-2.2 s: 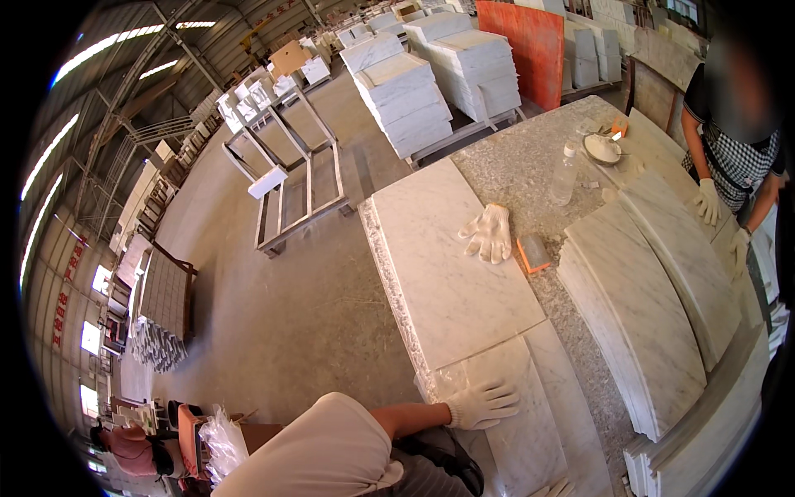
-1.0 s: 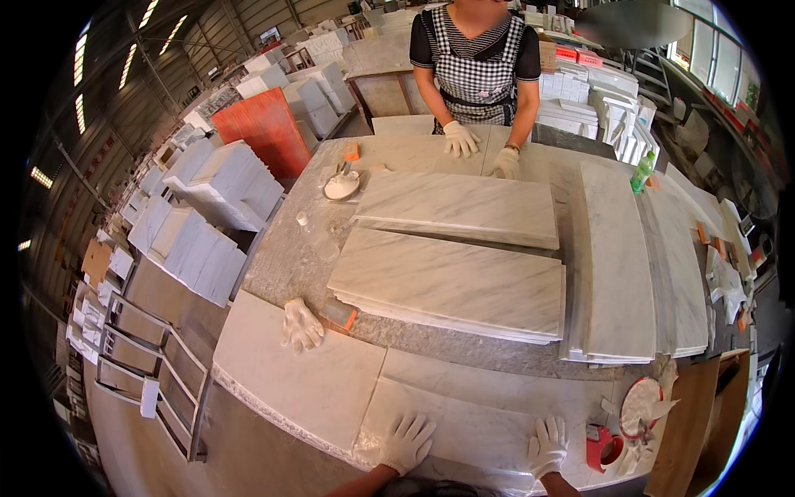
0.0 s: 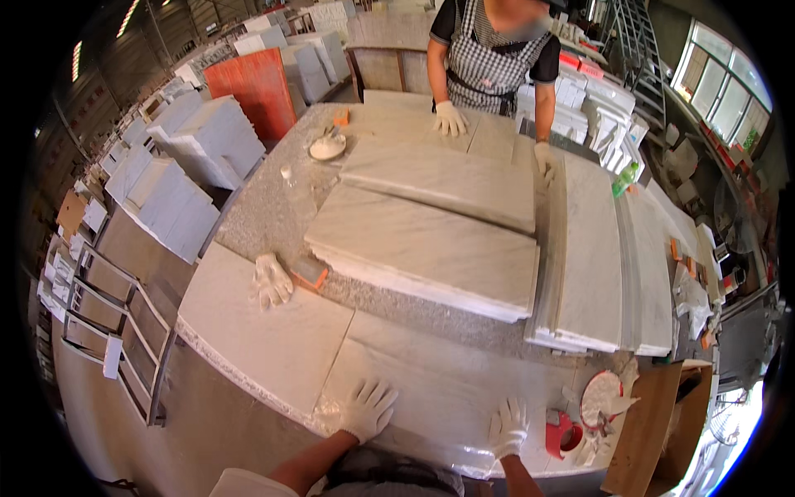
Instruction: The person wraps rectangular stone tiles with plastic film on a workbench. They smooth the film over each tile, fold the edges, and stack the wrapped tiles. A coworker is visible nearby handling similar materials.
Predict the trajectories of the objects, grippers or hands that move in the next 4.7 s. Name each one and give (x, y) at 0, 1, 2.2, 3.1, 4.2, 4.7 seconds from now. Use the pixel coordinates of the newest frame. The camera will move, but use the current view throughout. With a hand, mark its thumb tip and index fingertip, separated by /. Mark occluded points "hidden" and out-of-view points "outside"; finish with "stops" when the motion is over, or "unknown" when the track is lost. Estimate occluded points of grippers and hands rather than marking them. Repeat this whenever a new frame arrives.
white marble tile: (422, 242) (422, 242) (422, 242) (422, 242) (435, 253) (438, 250)
left hand: (392, 410)/(396, 392) (387, 407)/(392, 387) (294, 339)/(283, 319) (422, 255)/(432, 216) (418, 288)/(437, 248) (395, 251)/(402, 230)
right hand: (495, 418)/(502, 401) (478, 421)/(491, 401) stops

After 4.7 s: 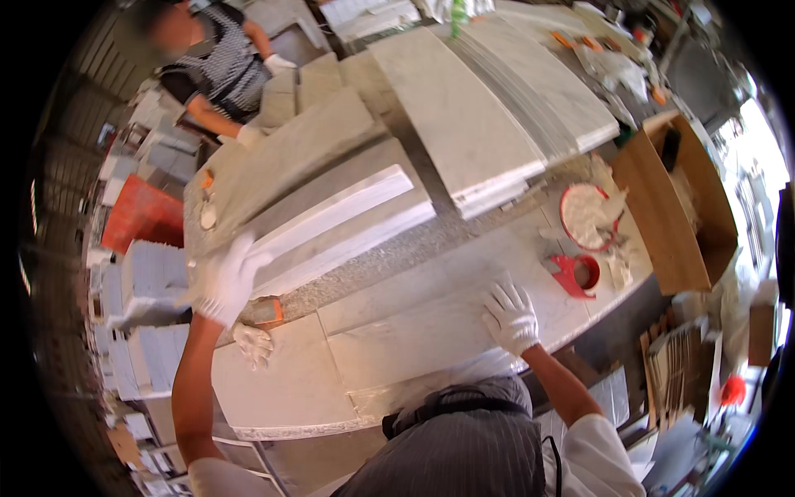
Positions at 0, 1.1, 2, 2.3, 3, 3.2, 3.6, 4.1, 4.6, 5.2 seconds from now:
white marble tile: (311, 217) (433, 339) (429, 335) (425, 338) (427, 336) (422, 334) (425, 331) (442, 333) stops
left hand: (264, 254)/(255, 235) (417, 335)/(424, 321) (356, 327)/(342, 313) (353, 370)/(332, 364) (354, 370)/(343, 372) (355, 370)/(341, 371) (355, 364)/(338, 359) (505, 335)/(494, 321) (581, 144)/(556, 139) (554, 129)/(544, 137)
right hand: (489, 318)/(489, 298) (531, 285)/(525, 270) (514, 299)/(524, 273) (516, 304)/(528, 288) (509, 307)/(520, 289) (508, 308)/(519, 289) (508, 311)/(517, 290) (591, 123)/(608, 104) (583, 121)/(596, 109) (584, 126)/(595, 117)

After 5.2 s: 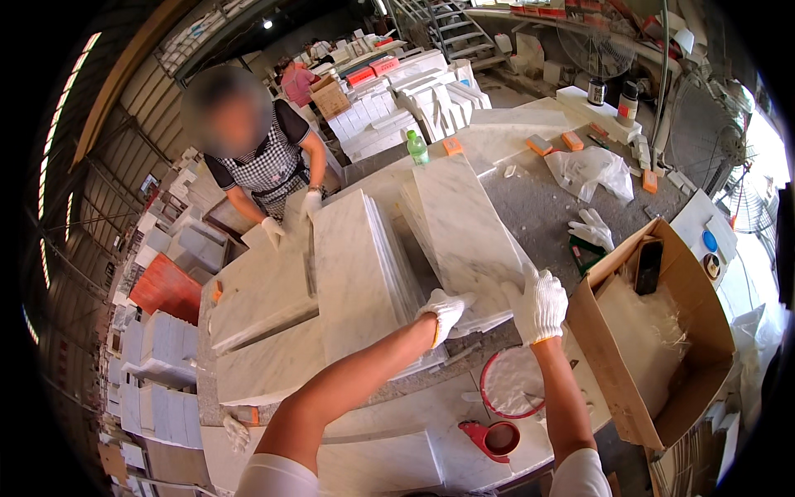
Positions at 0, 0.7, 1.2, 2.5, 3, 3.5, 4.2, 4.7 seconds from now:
white marble tile with gray veins: (470, 230) (462, 233) (430, 262) (355, 461) (347, 463) (358, 460) (363, 459) (352, 465)
left hand: (475, 295)/(470, 299) (466, 272)/(460, 280) (406, 320)/(414, 311) (291, 451)/(298, 455) (291, 455)/(283, 451) (307, 458)/(301, 455) (305, 458)/(302, 454) (315, 441)/(307, 428)
right hand: (510, 286)/(528, 270) (507, 272)/(529, 254) (538, 233)/(481, 237) (385, 477)/(375, 476) (446, 458)/(452, 454) (435, 448)/(450, 436) (427, 454)/(445, 439) (440, 395)/(461, 364)

